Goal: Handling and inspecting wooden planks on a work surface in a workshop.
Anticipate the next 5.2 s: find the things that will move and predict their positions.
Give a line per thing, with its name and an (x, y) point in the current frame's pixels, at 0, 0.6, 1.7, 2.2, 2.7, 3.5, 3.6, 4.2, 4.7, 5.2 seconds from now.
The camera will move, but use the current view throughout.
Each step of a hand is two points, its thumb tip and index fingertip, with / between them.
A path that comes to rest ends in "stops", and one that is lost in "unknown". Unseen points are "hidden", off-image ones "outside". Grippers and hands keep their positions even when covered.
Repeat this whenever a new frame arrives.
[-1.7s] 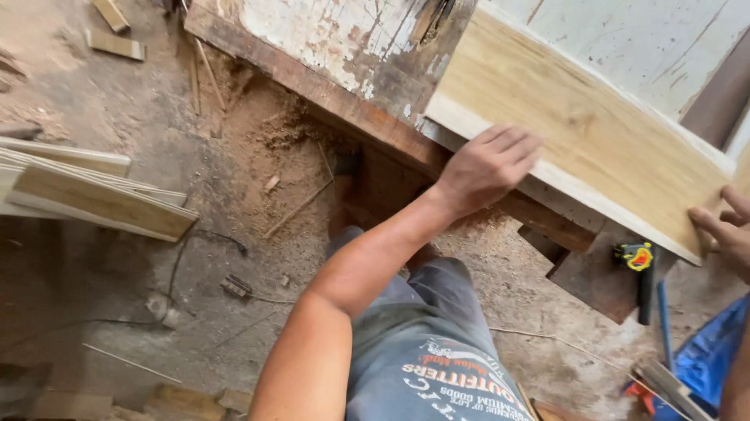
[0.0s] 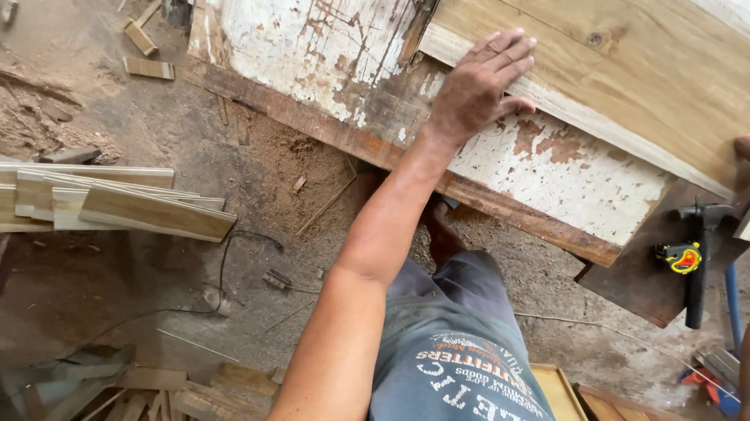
wooden plank with pale edges and a dark knot: (598, 53) (676, 84) (561, 387) (477, 227) (473, 211) (479, 201) stops
left hand: (539, 107)/(531, 55) (548, 92)/(548, 61) (447, 416)/(494, 411) (379, 310)/(381, 305) (382, 313)/(376, 308) (385, 308)/(379, 304) stops

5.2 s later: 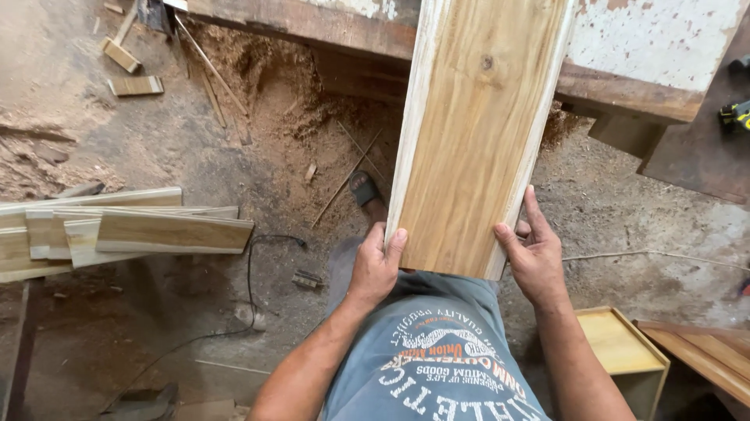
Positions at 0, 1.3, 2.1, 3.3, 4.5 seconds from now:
wooden plank with pale edges and a dark knot: (482, 96) (490, 67) (483, 105) (476, 85) (480, 41)
left hand: (402, 232)/(400, 235) (406, 211)/(402, 213) (395, 252)/(393, 252) (395, 218)/(394, 220) (395, 176)/(393, 178)
right hand: (499, 229)/(529, 188) (504, 209)/(537, 169) (490, 252)/(522, 215) (492, 216)/(525, 177) (436, 245)/(457, 171)

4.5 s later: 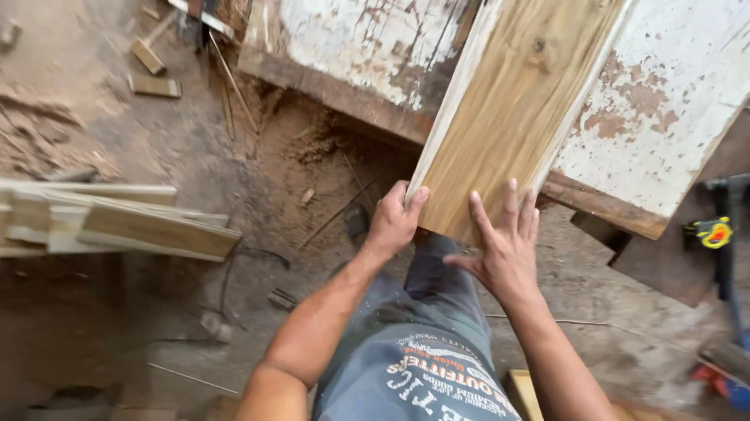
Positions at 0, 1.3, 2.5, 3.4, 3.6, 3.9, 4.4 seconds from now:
wooden plank with pale edges and a dark knot: (521, 82) (498, 136) (486, 126) (485, 126) (493, 121) (499, 120) (497, 114)
left hand: (422, 190)/(416, 194) (403, 261)/(398, 260) (402, 220)/(399, 223) (409, 195)/(404, 199) (414, 210)/(398, 175) (409, 209)/(410, 167) (416, 193)/(416, 146)
right hand: (450, 262)/(483, 194) (443, 312)/(450, 264) (443, 274)/(451, 223) (452, 252)/(459, 198) (455, 249)/(464, 192) (457, 235)/(469, 178) (460, 219)/(473, 160)

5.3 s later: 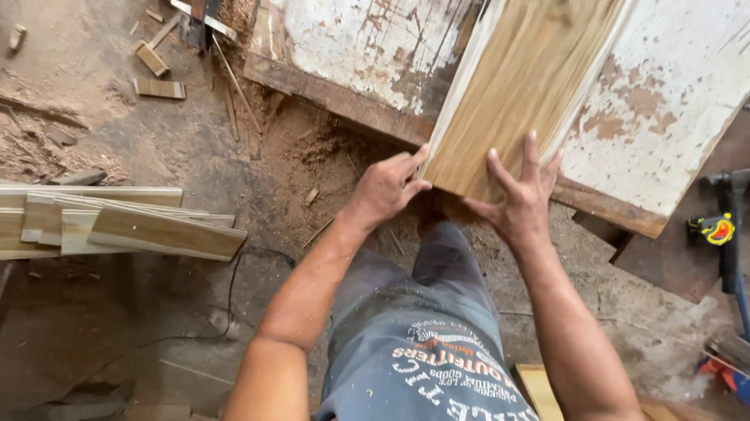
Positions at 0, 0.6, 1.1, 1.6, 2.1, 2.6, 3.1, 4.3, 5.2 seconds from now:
wooden plank with pale edges and a dark knot: (527, 76) (522, 87) (519, 85) (523, 74) (528, 70) (537, 52) (544, 32) (578, 41) (491, 130)
left hand: (429, 186)/(427, 142) (440, 156)/(441, 111) (442, 142)/(443, 96) (445, 130)/(446, 85) (453, 118)/(454, 70) (344, 203)/(327, 181) (317, 276)/(295, 264) (349, 251)/(335, 245) (424, 248)/(409, 254)
right hand: (465, 204)/(487, 153) (474, 177)/(498, 126) (473, 165)/(500, 112) (479, 153)/(506, 97) (485, 142)/(513, 85) (494, 119)/(527, 62) (510, 92)/(545, 33) (533, 132)/(574, 95) (506, 234)/(516, 244)

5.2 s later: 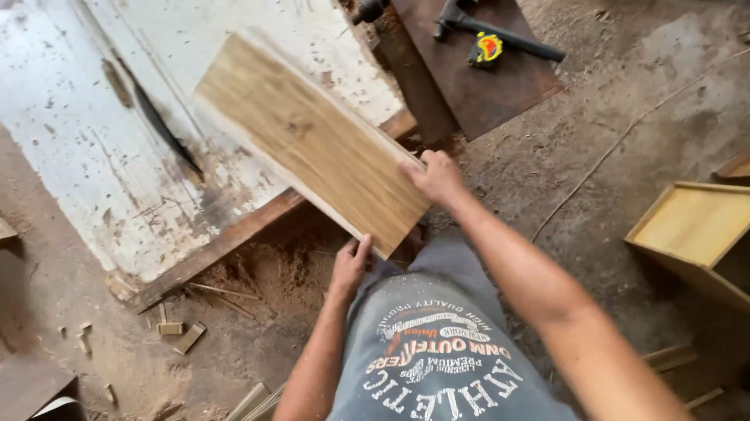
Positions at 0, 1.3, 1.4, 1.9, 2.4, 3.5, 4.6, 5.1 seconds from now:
wooden plank with pale edges and a dark knot: (311, 140) outside (739, 211) (731, 197) outside hidden hidden hidden
wooden plank with a cracked end: outside outside outside hidden hidden hidden outside (258, 143)
left hand: (370, 241)/(373, 253) (663, 115)/(670, 121) (652, 130)/(653, 133) (656, 160)/(628, 156) (687, 128)/(657, 117) (501, 352)/(491, 353) (290, 215)/(295, 215) (132, 290)/(148, 255)
right hand: (403, 173)/(429, 167) outside outside outside outside (623, 145)/(621, 157) outside outside

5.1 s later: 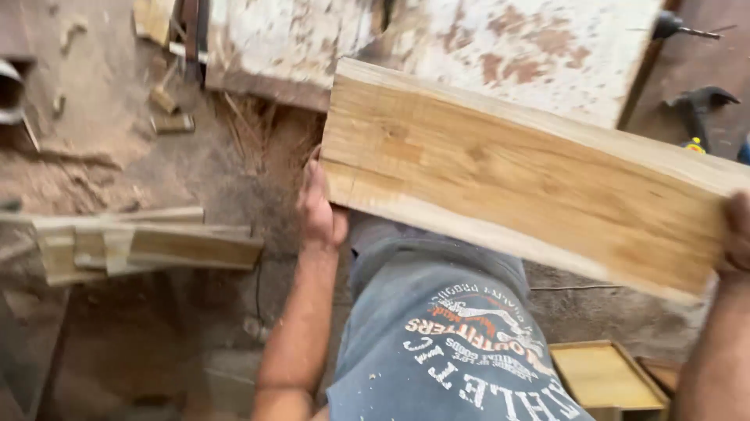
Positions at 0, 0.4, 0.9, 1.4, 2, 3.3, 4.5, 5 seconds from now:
wooden plank with a cracked end: (527, 175) (509, 140) (489, 110) (476, 107) (477, 104) (477, 97) (469, 104) (468, 141)
left hand: (295, 164)/(323, 140) (405, 177)/(378, 140) (463, 181)/(441, 136) (462, 174)/(441, 129) (463, 171)/(442, 129) (464, 163)/(443, 121) (463, 168)/(441, 123) (457, 225)/(433, 182)
right hand: outside/(727, 188) (687, 164)/(683, 173) (681, 146)/(693, 121) (682, 136)/(694, 113) (689, 135)/(697, 110) (694, 123)/(707, 101) (694, 128)/(708, 104) (667, 182)/(679, 158)

